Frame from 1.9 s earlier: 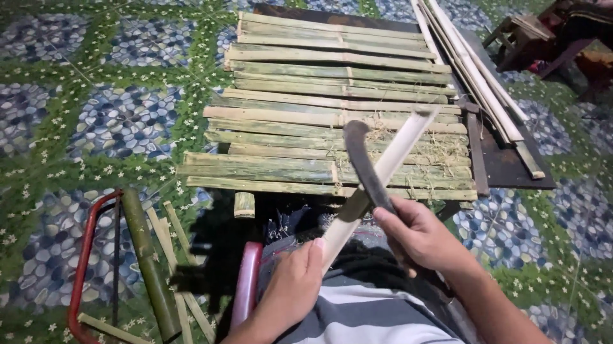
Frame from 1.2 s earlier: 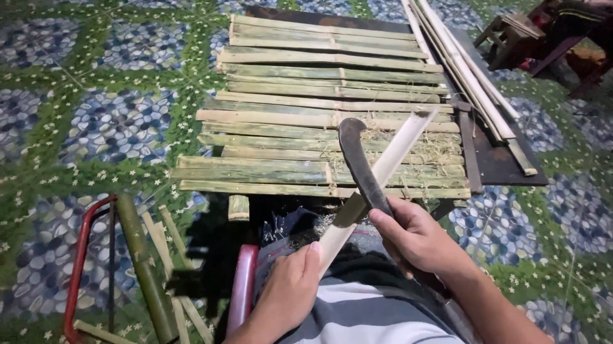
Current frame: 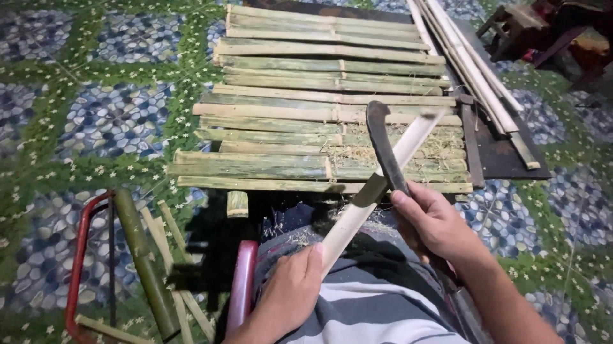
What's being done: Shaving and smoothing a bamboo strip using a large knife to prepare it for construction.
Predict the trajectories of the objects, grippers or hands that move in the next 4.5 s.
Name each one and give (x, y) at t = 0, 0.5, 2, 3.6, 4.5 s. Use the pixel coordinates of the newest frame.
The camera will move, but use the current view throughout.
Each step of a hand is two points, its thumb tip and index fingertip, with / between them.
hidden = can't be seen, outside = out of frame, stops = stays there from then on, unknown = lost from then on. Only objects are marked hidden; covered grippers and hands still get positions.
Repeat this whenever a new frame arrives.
large hooked knife: (398, 184) (400, 182) (426, 157) (361, 186) (353, 195)
pale split bamboo strip: (360, 206) (360, 205) (366, 213) (331, 203) (331, 213)
left hand: (320, 246)/(321, 277) (318, 246)/(316, 281) (320, 253)/(323, 280) (291, 259)/(300, 268) (297, 267)/(302, 284)
right hand: (392, 197)/(382, 204) (394, 195)/(381, 203) (422, 162)/(410, 180) (352, 199)/(337, 203) (345, 209)/(340, 216)

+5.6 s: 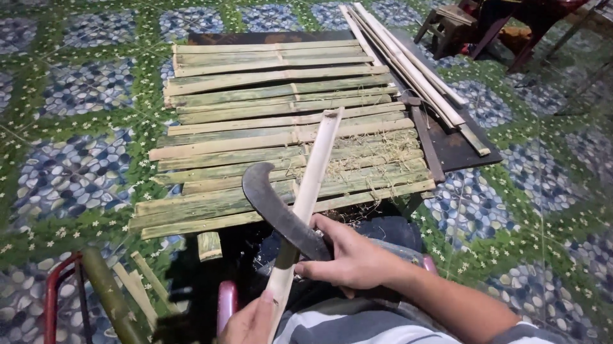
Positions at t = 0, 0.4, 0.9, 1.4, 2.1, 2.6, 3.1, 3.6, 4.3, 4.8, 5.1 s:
large hooked knife: (305, 239) (306, 239) (305, 254) (305, 252) (309, 247) (306, 254) (306, 252) (319, 242) (303, 268) (299, 266) (309, 249)
pale split bamboo strip: (295, 229) (295, 224) (299, 206) (294, 206) (305, 203) (306, 201) (307, 207) (312, 222) (290, 225) (305, 229) (302, 222)
left hand: (268, 295)/(284, 300) (276, 294)/(287, 295) (284, 263)/(278, 288) (266, 268)/(281, 307) (287, 261)/(280, 285) (271, 266)/(280, 288) (285, 270)/(281, 290) (292, 290)/(301, 281) (270, 274)/(272, 302) (283, 277)/(287, 304) (283, 263)/(288, 285)
right hand: (296, 271)/(297, 243) (294, 271)/(289, 249) (312, 296)/(316, 265) (330, 290)/(292, 272) (329, 283)/(301, 267) (330, 290)/(303, 275) (317, 288)/(290, 279) (334, 276)/(303, 259) (321, 301)/(293, 290) (315, 304)/(295, 306) (322, 284)/(292, 270)

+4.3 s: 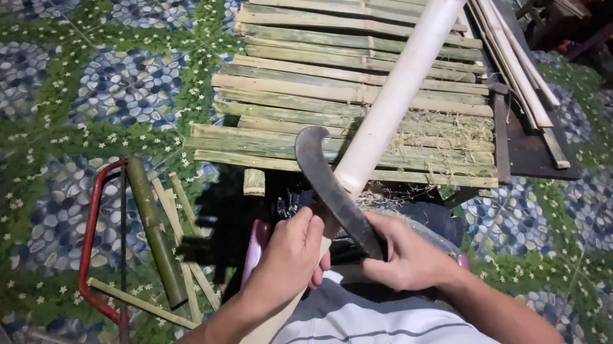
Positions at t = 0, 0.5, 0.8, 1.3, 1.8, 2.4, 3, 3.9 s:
large hooked knife: (354, 223) (353, 220) (365, 207) (359, 217) (372, 206) (368, 212) (384, 204) (389, 198)
pale split bamboo strip: (351, 177) (365, 186) (366, 177) (366, 180) (369, 179) (366, 183) (369, 185) (369, 179)
left hand: (320, 219)/(317, 246) (330, 225)/(330, 252) (336, 213)/(335, 235) (331, 222)/(328, 247) (334, 218)/(338, 239) (327, 221)/(320, 250) (332, 225)/(323, 255) (332, 225)/(331, 254)
right hand: (367, 259)/(339, 240) (361, 260)/(340, 256) (370, 244)/(341, 222) (369, 254)/(351, 244) (376, 241)/(347, 220) (373, 247)/(349, 229) (382, 239)/(359, 217) (389, 230)/(363, 211)

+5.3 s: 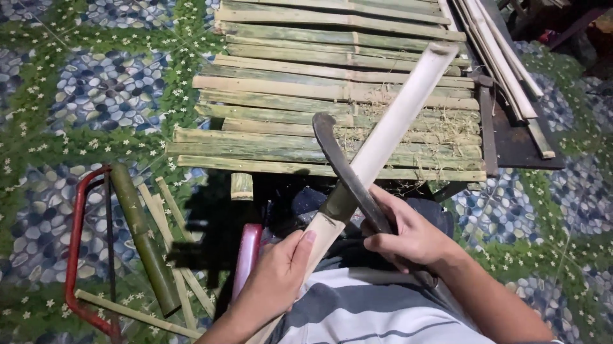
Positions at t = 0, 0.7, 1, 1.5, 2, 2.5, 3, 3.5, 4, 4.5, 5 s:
large hooked knife: (372, 210) (352, 221) (353, 219) (360, 215) (362, 213) (359, 213) (385, 200) (378, 210) (385, 203) stops
pale split bamboo strip: (350, 191) (356, 191) (354, 194) (362, 187) (363, 189) (361, 188) (359, 188) (361, 189) stops
left hand: (311, 237)/(296, 266) (321, 213)/(323, 232) (316, 217)/(300, 259) (308, 225)/(298, 255) (308, 224)/(296, 257) (307, 226)/(297, 257) (313, 216)/(292, 256) (315, 218)/(298, 257) (316, 220)/(297, 261) (312, 222)/(300, 268) (315, 222)/(302, 265)
right hand: (363, 241)/(342, 194) (360, 259)/(337, 226) (363, 255)/(338, 236) (369, 253)/(341, 235) (367, 254)/(337, 228) (367, 255)/(342, 233) (382, 240)/(395, 229) (377, 244)/(365, 229) (382, 238)/(393, 228) (386, 237)/(382, 225) (385, 242)/(388, 231)

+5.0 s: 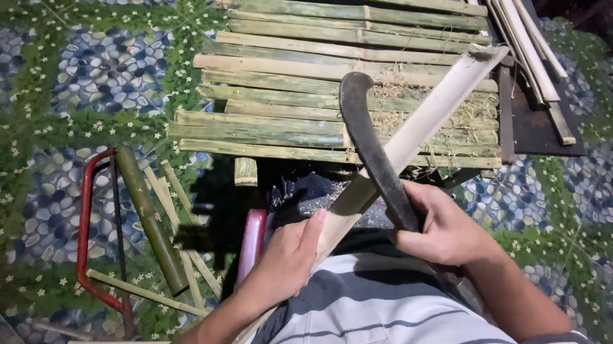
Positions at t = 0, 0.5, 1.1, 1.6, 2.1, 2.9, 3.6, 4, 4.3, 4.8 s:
large hooked knife: (396, 196) (410, 188) (423, 181) (431, 177) (438, 176) (462, 170) (478, 148) (478, 138) (479, 134) (477, 127)
pale split bamboo strip: (373, 179) (367, 185) (362, 194) (368, 191) (371, 189) (374, 202) (376, 196) stops
left hand: (320, 211)/(306, 255) (318, 215)/(305, 260) (320, 221)/(311, 263) (321, 223)/(313, 265) (320, 224)/(309, 267) (324, 232)/(313, 274) (324, 234)/(315, 276) (324, 234)/(318, 275) (323, 234)/(310, 276) (323, 233)/(317, 274)
right hand: (393, 234)/(397, 222) (403, 226)/(410, 216) (407, 207)/(406, 195) (419, 208)/(424, 199) (422, 209)/(426, 192) (443, 190)/(444, 176) (456, 168)/(457, 157) (456, 154)/(460, 145) (456, 150)/(460, 141) (455, 139)/(442, 117)

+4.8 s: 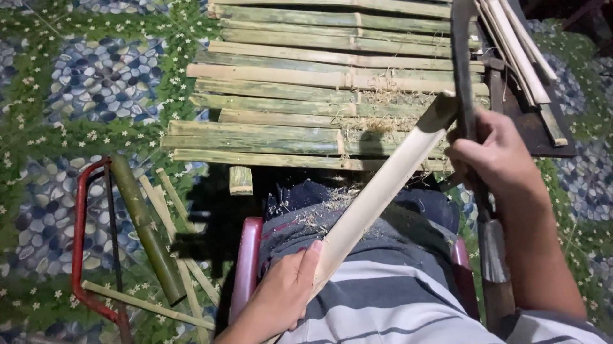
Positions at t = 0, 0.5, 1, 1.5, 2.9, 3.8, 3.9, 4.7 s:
large hooked knife: (468, 134) (421, 183) (405, 191) (396, 187) (377, 198) (362, 203) (362, 202) (353, 212)
pale split bamboo strip: (367, 204) (359, 204) (366, 189) (365, 179) (373, 180) (366, 175) (368, 174) (359, 181)
left hand: (319, 242)/(313, 284) (313, 239)/(307, 282) (323, 225)/(315, 251) (335, 187)/(332, 221) (343, 205)/(332, 225) (324, 203)/(323, 222) (325, 199)/(327, 219) (340, 231)/(329, 253)
right hand: (447, 146)/(434, 124) (415, 212)/(405, 199) (403, 220)/(394, 209) (395, 218)/(388, 209) (379, 231)/(374, 224) (366, 241)/(366, 233) (370, 239)/(365, 233) (360, 231)/(353, 226)

